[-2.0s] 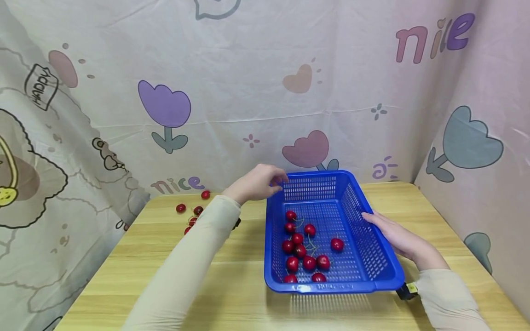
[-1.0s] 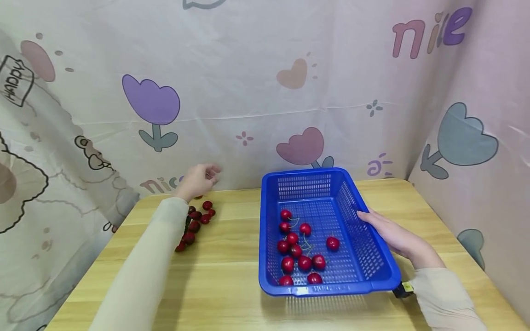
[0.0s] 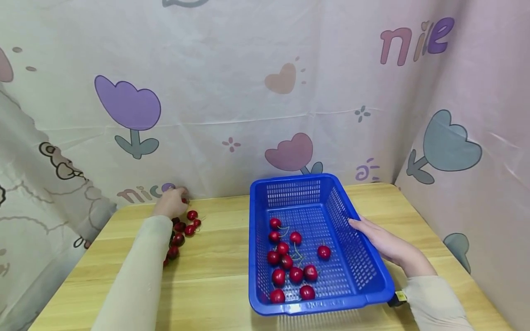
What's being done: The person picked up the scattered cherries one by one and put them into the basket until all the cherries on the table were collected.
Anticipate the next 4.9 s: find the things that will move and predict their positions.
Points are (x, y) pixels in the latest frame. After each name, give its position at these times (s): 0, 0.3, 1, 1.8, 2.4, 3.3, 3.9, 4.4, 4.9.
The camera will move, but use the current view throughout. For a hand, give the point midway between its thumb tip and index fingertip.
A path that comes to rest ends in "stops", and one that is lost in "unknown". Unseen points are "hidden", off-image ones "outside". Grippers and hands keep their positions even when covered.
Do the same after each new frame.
red cherry: (185, 199) (184, 201) (185, 203) (183, 206) (191, 197) (230, 191) (280, 217) (305, 239) (313, 266)
left hand: (178, 201) (178, 205) (178, 206) (175, 210) (185, 199) (228, 195) (279, 222) (304, 245) (312, 254)

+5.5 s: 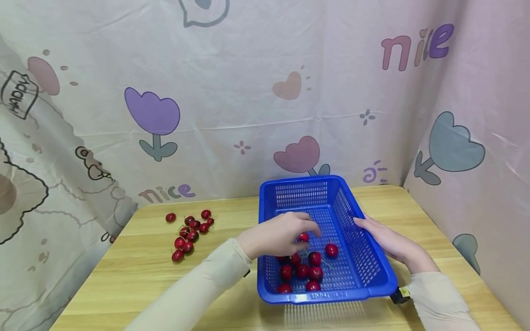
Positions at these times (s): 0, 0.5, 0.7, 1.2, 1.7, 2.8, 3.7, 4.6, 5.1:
red cherry: (177, 256) (177, 256) (177, 256) (177, 256) (177, 256) hidden (176, 253) (181, 248) (187, 242)
left hand: (310, 246) (290, 227) (277, 222) (238, 216) (200, 224) (177, 251) (173, 258) (177, 253) (186, 246)

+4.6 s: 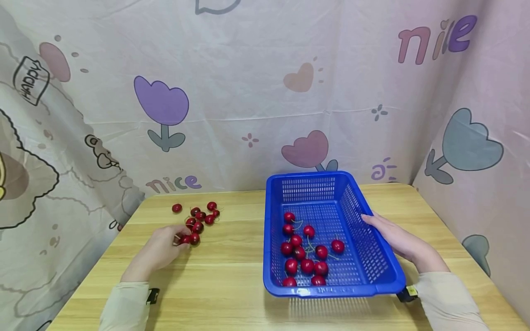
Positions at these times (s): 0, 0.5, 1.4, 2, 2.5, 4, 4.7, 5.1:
red cherry: (187, 239) (194, 234) (231, 230) (262, 231) (286, 238) (304, 281) stops
left hand: (183, 244) (192, 237) (230, 236) (262, 239) (290, 246) (278, 235) (219, 203) (186, 202)

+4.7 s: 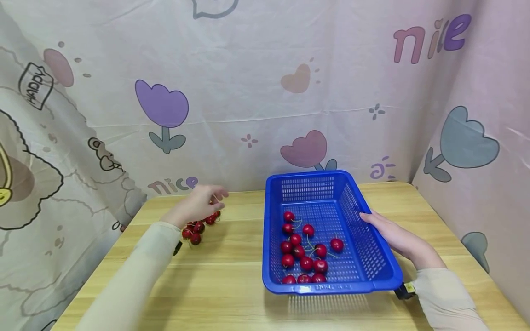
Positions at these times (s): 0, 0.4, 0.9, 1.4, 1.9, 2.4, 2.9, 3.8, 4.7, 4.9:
red cherry: (179, 209) (179, 209) (179, 209) (178, 206) (177, 206) (178, 206) (178, 208) (175, 210) (186, 196) (194, 190)
left hand: (219, 203) (187, 202) (169, 206) (170, 209) (172, 211) (173, 211) (172, 212) (170, 217) (183, 198) (191, 193)

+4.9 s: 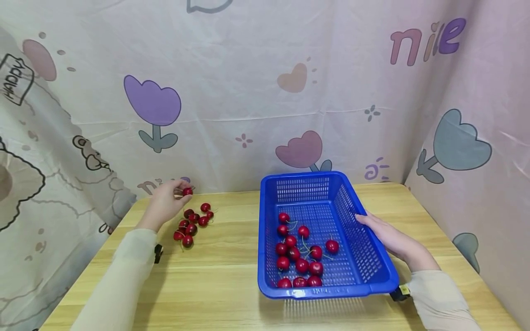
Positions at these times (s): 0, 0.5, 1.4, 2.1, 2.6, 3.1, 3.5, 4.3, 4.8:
red cherry: (187, 191) (221, 184) (279, 190) (311, 202) (312, 234) stops
left hand: (183, 194) (218, 186) (280, 194) (313, 208) (303, 206) (277, 201) (261, 199) (202, 206) (183, 217)

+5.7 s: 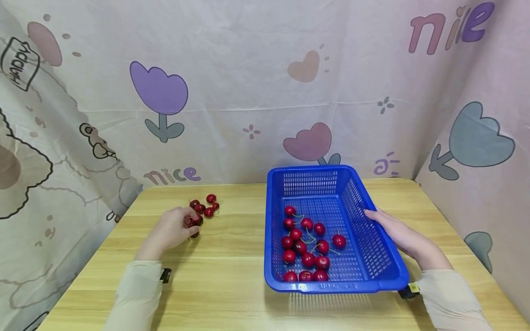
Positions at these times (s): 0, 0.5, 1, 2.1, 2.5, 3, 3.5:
red cherry: (195, 233) (195, 228) (197, 229) (195, 224) (192, 222) (192, 221) (196, 219)

